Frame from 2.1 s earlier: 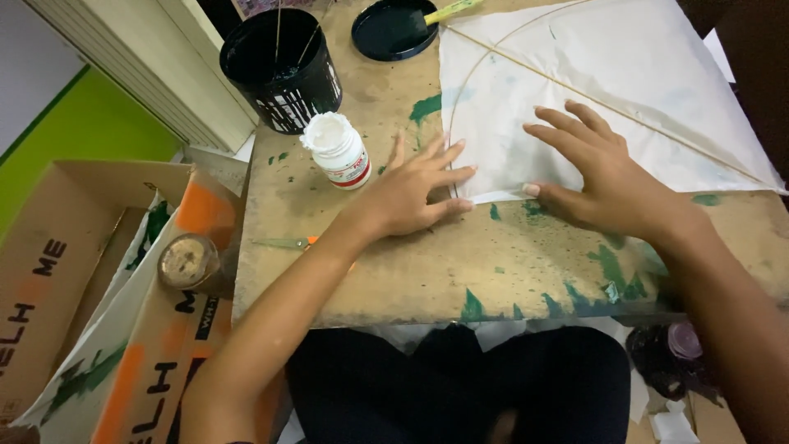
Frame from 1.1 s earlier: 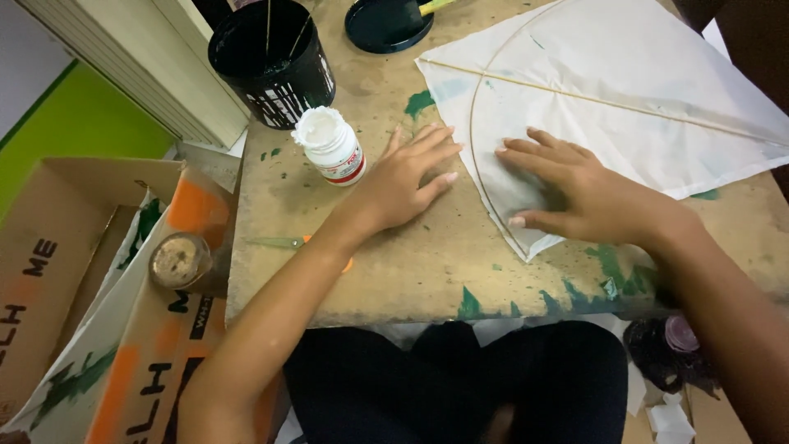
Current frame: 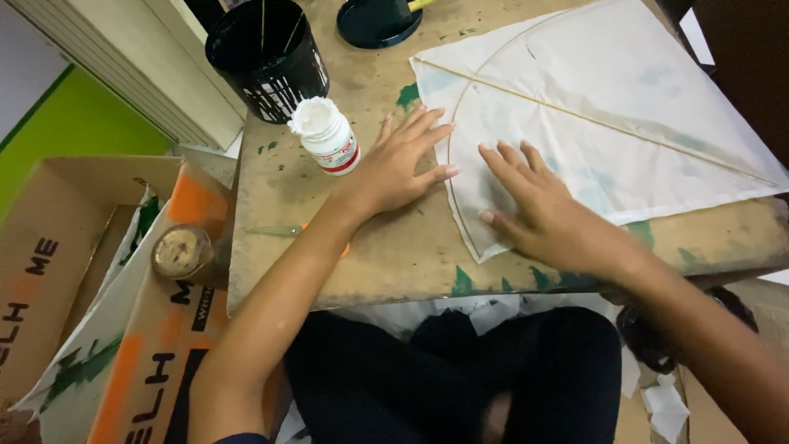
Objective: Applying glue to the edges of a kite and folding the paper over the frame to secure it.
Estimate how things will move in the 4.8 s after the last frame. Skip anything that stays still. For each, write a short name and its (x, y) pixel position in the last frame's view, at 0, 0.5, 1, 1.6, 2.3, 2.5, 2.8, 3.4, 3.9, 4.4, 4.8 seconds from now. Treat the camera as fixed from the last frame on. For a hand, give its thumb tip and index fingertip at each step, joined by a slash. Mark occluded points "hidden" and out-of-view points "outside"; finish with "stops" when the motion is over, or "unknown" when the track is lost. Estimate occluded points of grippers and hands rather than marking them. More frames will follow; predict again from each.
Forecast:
white paper kite with bamboo frame: (577, 116) (579, 117) (574, 113) (579, 116) (570, 119) (570, 116) (578, 119) (554, 116) stops
white glue jar with red label: (327, 137) (327, 137) (327, 137) (327, 137) (327, 137) (327, 137) (327, 137) (327, 137) (339, 138) (368, 121) (381, 124)
left hand: (453, 171)/(451, 127) (450, 167)/(445, 125) (437, 153)/(439, 120) (438, 153)/(440, 120) (456, 170)/(437, 155) (458, 176)/(445, 162) (456, 155)/(454, 131) (354, 118)/(347, 83) (350, 166)/(324, 118) (377, 148)/(369, 91) (369, 130)/(384, 93)
right hand: (483, 218)/(480, 145) (455, 186)/(462, 132) (506, 188)/(500, 120) (470, 165)/(475, 113) (508, 175)/(503, 110) (508, 186)/(497, 131) (516, 193)/(507, 140) (402, 120)/(392, 59) (363, 132)/(338, 98) (424, 158)/(401, 127) (430, 174)/(409, 136)

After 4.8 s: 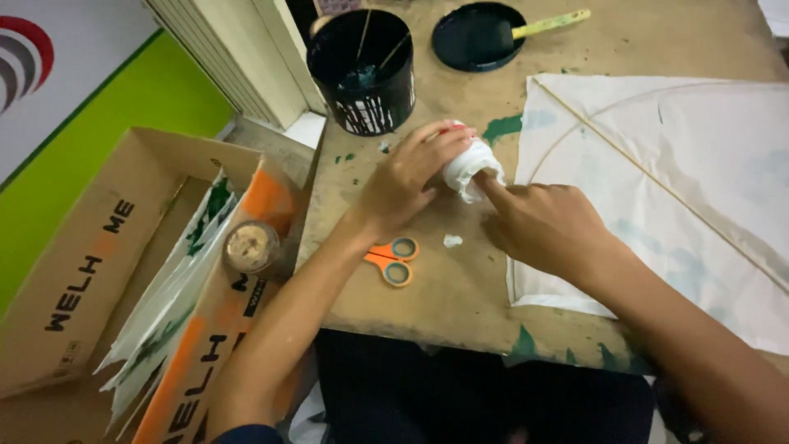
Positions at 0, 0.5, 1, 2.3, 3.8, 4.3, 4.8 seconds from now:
white glue jar with red label: (464, 164) (465, 164) (461, 165) (453, 162) (452, 164) (438, 146) (367, 136)
left hand: (448, 166)/(477, 138) (468, 181)/(476, 147) (465, 198)/(472, 146) (445, 198)/(453, 137) (453, 201)/(451, 139) (441, 195)/(419, 110) (476, 167)/(484, 136)
right hand: (502, 222)/(487, 177) (498, 238)/(477, 196) (506, 221)/(485, 180) (509, 216)/(476, 179) (502, 215)/(472, 173) (522, 171)/(490, 129) (519, 259)/(512, 195)

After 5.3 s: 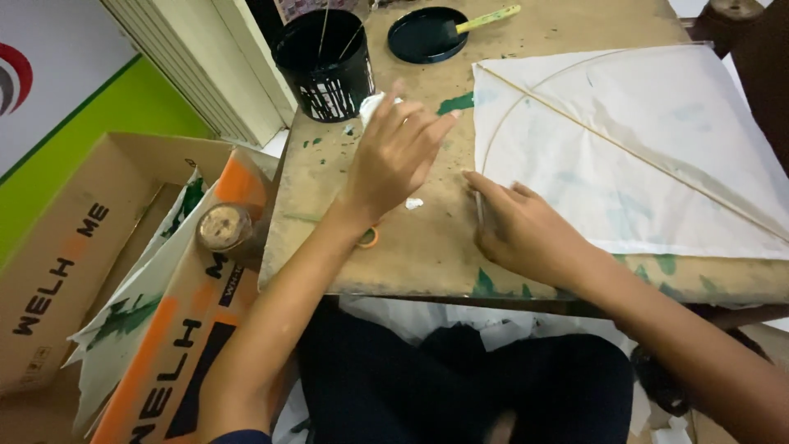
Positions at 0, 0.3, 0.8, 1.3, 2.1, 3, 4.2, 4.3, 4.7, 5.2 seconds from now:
white paper kite with bamboo frame: (598, 138) (592, 136) (592, 122) (581, 125) (571, 116) (575, 125) (572, 124) stops
left hand: (444, 129)/(459, 110) (432, 139)/(461, 118) (413, 149)/(418, 135) (410, 147)/(414, 133) (413, 133)/(417, 109) (408, 119)/(418, 102) (409, 123)/(415, 107) stops
right hand: (491, 229)/(471, 173) (488, 242)/(463, 178) (511, 251)/(493, 181) (511, 237)/(473, 176) (481, 174)/(457, 126) (446, 130)/(429, 111) (473, 158)/(449, 148) (458, 163)/(445, 141) (441, 151)/(444, 126) (437, 156)/(443, 128)

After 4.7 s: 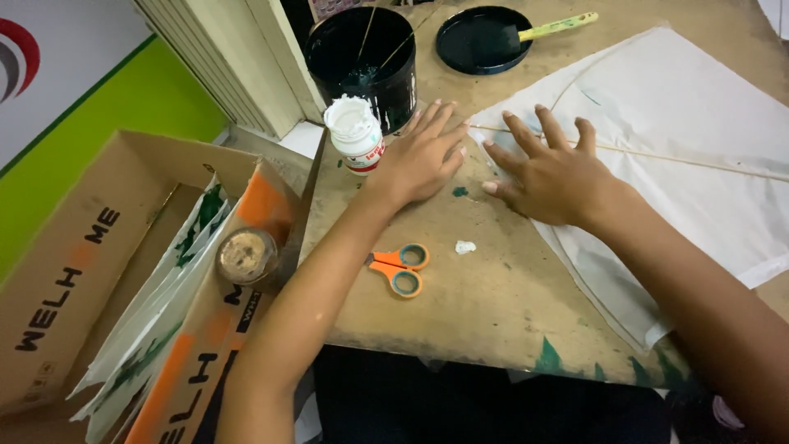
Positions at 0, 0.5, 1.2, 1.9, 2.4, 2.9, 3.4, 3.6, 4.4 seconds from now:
white glue jar with red label: (355, 136) (355, 136) (355, 136) (355, 136) (355, 136) (355, 136) (361, 134) (386, 137) (483, 162)
left hand: (461, 152)/(468, 125) (464, 152)/(470, 126) (467, 151)/(467, 108) (470, 150)/(472, 119) (477, 137)/(475, 104) (372, 162)/(352, 122) (382, 161)/(337, 117) (404, 166)/(373, 111) (481, 186)/(496, 133)
right hand: (495, 184)/(497, 152) (492, 190)/(497, 155) (493, 202)/(495, 158) (523, 252)/(529, 205) (535, 206)/(506, 159) (461, 173)/(443, 135) (427, 181)/(411, 143) (458, 176)/(441, 132) (534, 219)/(512, 174)

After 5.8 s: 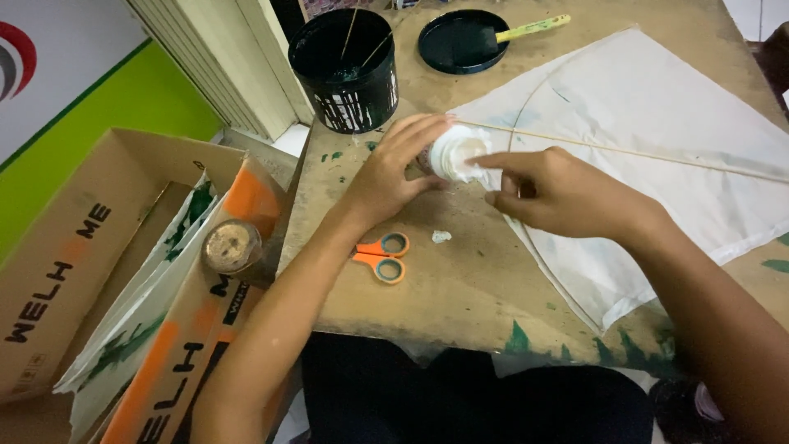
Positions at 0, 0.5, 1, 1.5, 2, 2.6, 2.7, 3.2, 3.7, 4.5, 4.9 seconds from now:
white paper kite with bamboo frame: (616, 155) (616, 155) (616, 147) (624, 144) (617, 142) stops
white glue jar with red label: (452, 153) (416, 131) (384, 139) stops
left hand: (456, 184)/(455, 122) (433, 154)/(387, 64) (456, 175)/(483, 138) (465, 177)/(478, 147) (479, 182)/(481, 156) (484, 174)/(480, 155) (483, 174)/(481, 154) (479, 175)/(478, 152) (480, 174)/(476, 149) (476, 162)/(475, 138) (478, 163)/(478, 119)
right hand: (505, 205)/(477, 169) (506, 161)/(495, 107) (534, 229)/(508, 160) (545, 245)/(534, 198) (537, 225)/(514, 190) (551, 245)/(515, 194) (522, 234)/(505, 188) (615, 281)/(549, 249) (575, 271)/(531, 219) (569, 278)/(557, 229) (569, 276)/(546, 230)

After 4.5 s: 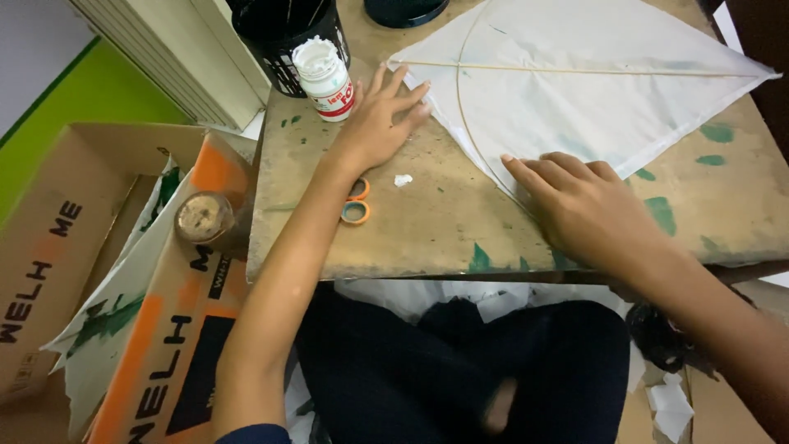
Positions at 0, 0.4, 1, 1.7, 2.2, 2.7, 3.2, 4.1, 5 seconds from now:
white paper kite with bamboo frame: (561, 74) (567, 76) (566, 75) (569, 75) (557, 73) (547, 63) (545, 57) (549, 54) (554, 51)
left hand: (429, 108)/(428, 88) (432, 109)/(428, 67) (474, 176)/(481, 152) (488, 182)/(486, 153) (483, 159)/(494, 147) (487, 147)/(501, 134) (483, 135)/(509, 114) (542, 201)/(548, 186) (543, 211)/(551, 187)
right hand: (524, 201)/(507, 155) (525, 200)/(498, 158) (562, 221)/(503, 176) (577, 234)/(556, 188) (579, 213)/(578, 170) (608, 206)/(600, 160) (611, 196)/(606, 153) (581, 191)/(592, 128) (570, 186)/(585, 119)

